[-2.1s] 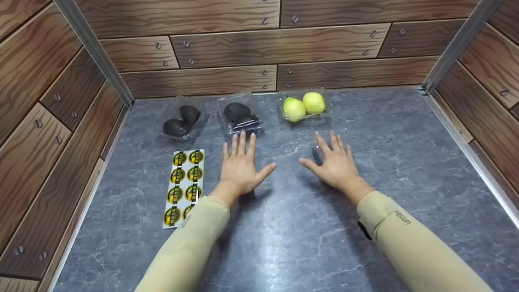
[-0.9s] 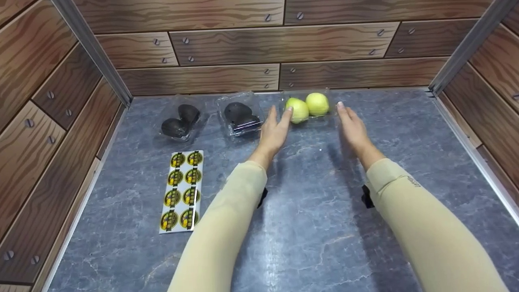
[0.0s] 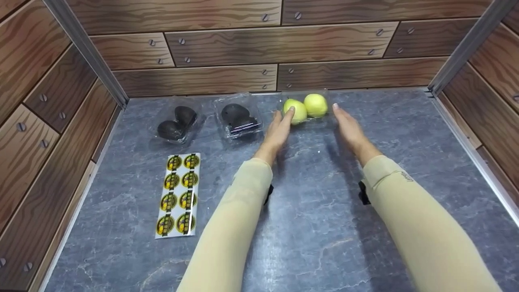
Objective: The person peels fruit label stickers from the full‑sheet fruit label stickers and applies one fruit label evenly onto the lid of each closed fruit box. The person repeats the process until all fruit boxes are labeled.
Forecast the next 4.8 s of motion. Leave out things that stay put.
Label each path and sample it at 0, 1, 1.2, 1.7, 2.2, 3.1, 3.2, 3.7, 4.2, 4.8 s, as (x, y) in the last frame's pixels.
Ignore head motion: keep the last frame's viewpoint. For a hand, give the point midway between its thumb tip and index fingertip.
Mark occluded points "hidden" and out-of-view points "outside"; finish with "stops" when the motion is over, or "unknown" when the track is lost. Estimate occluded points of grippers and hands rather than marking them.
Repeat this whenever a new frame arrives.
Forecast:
clear plastic box of yellow-green pears: (306, 109) (305, 118) (304, 122) (301, 133) (296, 141) (296, 141) (296, 141) (296, 141) (295, 146) (292, 155)
left hand: (291, 115) (296, 123) (294, 128) (289, 139) (284, 149) (275, 141) (276, 139) (276, 140) (274, 144) (271, 152)
right hand: (341, 112) (344, 124) (344, 128) (344, 137) (341, 146) (335, 138) (334, 138) (330, 137) (330, 143) (327, 151)

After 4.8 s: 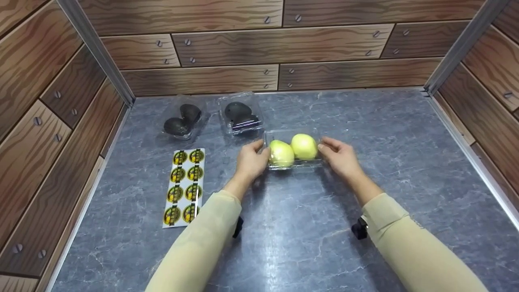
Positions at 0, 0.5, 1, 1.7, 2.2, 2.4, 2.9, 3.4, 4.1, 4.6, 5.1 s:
clear plastic box of yellow-green pears: (293, 150) (288, 155) (282, 158) stops
left hand: (273, 147) (269, 151) (265, 155) (263, 156) (263, 156) (263, 156) (243, 153) (204, 151) (189, 162) (191, 169) (191, 170)
right hand: (327, 146) (323, 151) (318, 153) (317, 154) (317, 154) (317, 154) (320, 152) (317, 145) (257, 145) (232, 165) (220, 178)

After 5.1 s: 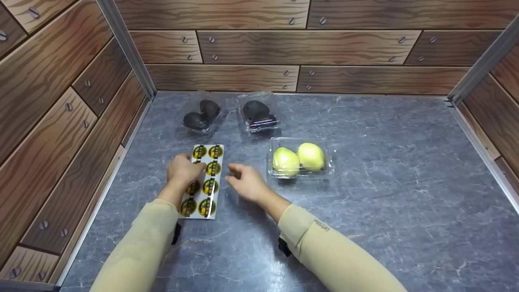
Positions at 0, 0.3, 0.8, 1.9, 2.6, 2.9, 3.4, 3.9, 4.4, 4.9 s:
white sheet of round fruit labels: (202, 181) (205, 182) (212, 183) (220, 172) (233, 168) (246, 162) (258, 159) (264, 157) (263, 163) (260, 167)
round yellow and black fruit label: (216, 152) (221, 153) (229, 153) (230, 138) (238, 132) (248, 126) (262, 120) (274, 120) (272, 124) (268, 129)
left hand: (207, 165) (210, 164) (215, 163) (228, 158) (233, 152) (233, 148) (247, 143) (261, 143) (267, 140) (264, 141)
right hand: (236, 174) (231, 182) (234, 185) (245, 163) (253, 157) (262, 153) (277, 149) (288, 149) (287, 153) (285, 159)

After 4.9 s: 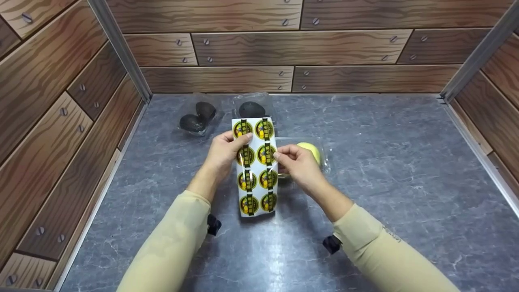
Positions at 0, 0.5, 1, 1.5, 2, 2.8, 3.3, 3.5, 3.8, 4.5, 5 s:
white sheet of round fruit labels: (256, 167) (257, 169) (259, 169) (260, 171) (259, 177) (260, 179) (262, 179) stops
round yellow and black fruit label: (264, 130) (267, 132) (272, 135) (271, 138) hidden hidden hidden hidden hidden hidden (277, 146)
left hand: (260, 141) (263, 144) (268, 146) (272, 148) (273, 150) (275, 152) stops
right hand: (281, 159) (291, 147) (282, 146) (278, 148) (277, 149) (278, 150) (279, 149) (280, 149) (280, 149) (282, 150) (287, 151)

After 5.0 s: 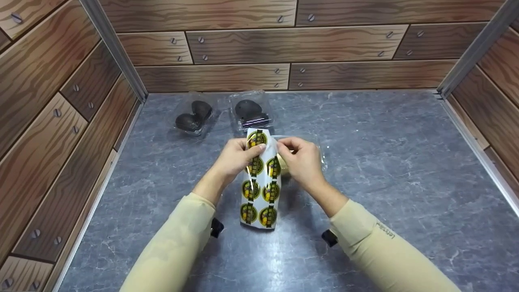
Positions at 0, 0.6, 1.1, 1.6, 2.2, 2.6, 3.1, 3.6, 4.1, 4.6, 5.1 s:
white sheet of round fruit labels: (261, 178) (258, 179) (254, 179) (254, 179) (252, 180) (249, 180) (229, 182) (227, 184) (226, 187) stops
round yellow and black fruit label: (273, 144) (275, 143) (277, 142) (279, 142) (280, 141) (281, 141) (289, 140) stops
left hand: (273, 154) (268, 154) (264, 155) (263, 156) (260, 157) (257, 156) (235, 155) (231, 153) (230, 157) (226, 158) (224, 158)
right hand: (283, 149) (288, 146) (291, 146) (294, 145) (295, 146) (297, 145) (304, 145) (305, 144) stops

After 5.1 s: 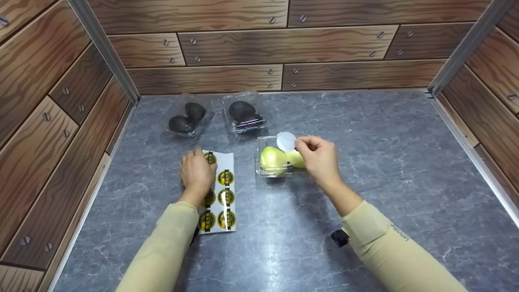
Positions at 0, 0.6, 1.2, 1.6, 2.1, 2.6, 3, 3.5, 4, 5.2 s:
round yellow and black fruit label: (286, 141) (288, 140) (283, 140) (280, 142) (279, 143) (277, 144) (275, 144) (275, 138) (276, 132) (284, 139)
left hand: (218, 160) (238, 148) (279, 153) (284, 154) (286, 157) (284, 158) (281, 155) (278, 142) (275, 137) (282, 144)
right hand: (302, 146) (304, 145) (299, 146) (296, 149) (294, 150) (293, 151) (292, 149) (300, 141) (294, 141) (301, 146)

